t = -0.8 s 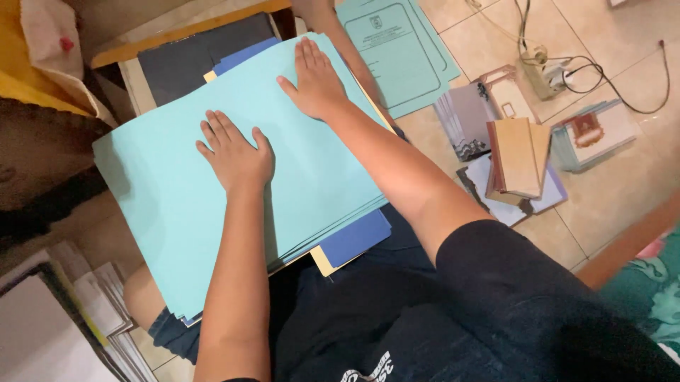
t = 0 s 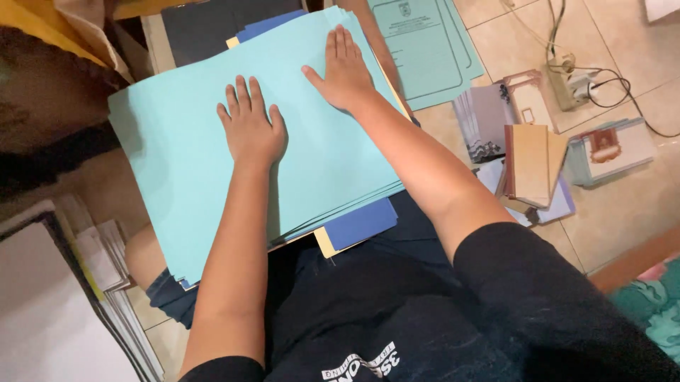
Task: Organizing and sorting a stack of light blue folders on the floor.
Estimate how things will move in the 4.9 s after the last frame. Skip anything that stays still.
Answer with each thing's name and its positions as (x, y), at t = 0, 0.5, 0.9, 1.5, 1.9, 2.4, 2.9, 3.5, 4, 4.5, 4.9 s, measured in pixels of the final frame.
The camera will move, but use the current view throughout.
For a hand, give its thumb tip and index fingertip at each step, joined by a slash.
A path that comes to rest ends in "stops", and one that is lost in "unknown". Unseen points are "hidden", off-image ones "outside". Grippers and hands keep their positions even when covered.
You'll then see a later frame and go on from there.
light blue folder with printed cover: (418, 48) (418, 48) (418, 48) (418, 48) (433, 40) (449, 4) (257, 180) (223, 188) (236, 188) (243, 171) (261, 172)
left hand: (272, 107)/(250, 80) (280, 115)/(252, 92) (278, 112)/(248, 91) (279, 110)/(248, 89) (276, 109)/(246, 86) (292, 114)/(287, 94) (273, 166)/(265, 140) (278, 165)/(259, 135) (191, 158)/(158, 152) (141, 154)/(133, 147) (265, 148)/(256, 124)
right hand: (308, 71)/(333, 36) (339, 137)/(361, 100) (365, 176)/(376, 137) (410, 105)/(412, 94) (416, 95)/(409, 92) (398, 80)/(394, 49) (364, 154)/(362, 131) (393, 148)/(395, 118) (399, 143)/(402, 121) (400, 147)/(406, 127) (399, 139)/(400, 117)

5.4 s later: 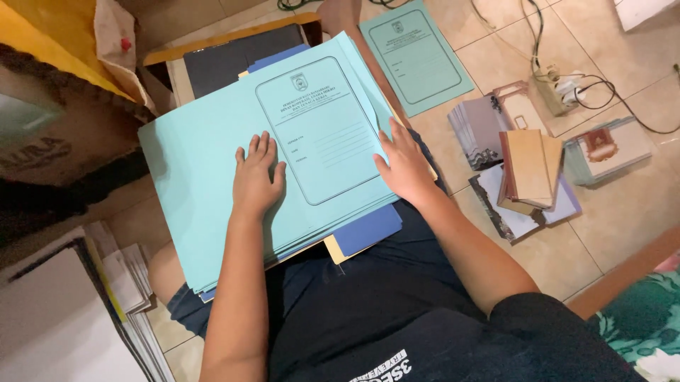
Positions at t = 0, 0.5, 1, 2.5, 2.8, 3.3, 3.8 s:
light blue folder with printed cover: (276, 155) (292, 144) (273, 164) (275, 150) (280, 149) (286, 154) (280, 148)
left hand: (283, 164)/(273, 142) (278, 163)/(272, 142) (162, 191)/(147, 171) (254, 146)/(236, 128) (259, 117)/(247, 97) (264, 125)/(254, 105) (266, 124)/(256, 104)
right hand: (375, 156)/(381, 135) (329, 140)/(315, 133) (288, 188)/(272, 161) (288, 169)/(277, 146) (296, 170)/(287, 146) (337, 150)/(340, 123) (394, 175)/(385, 148)

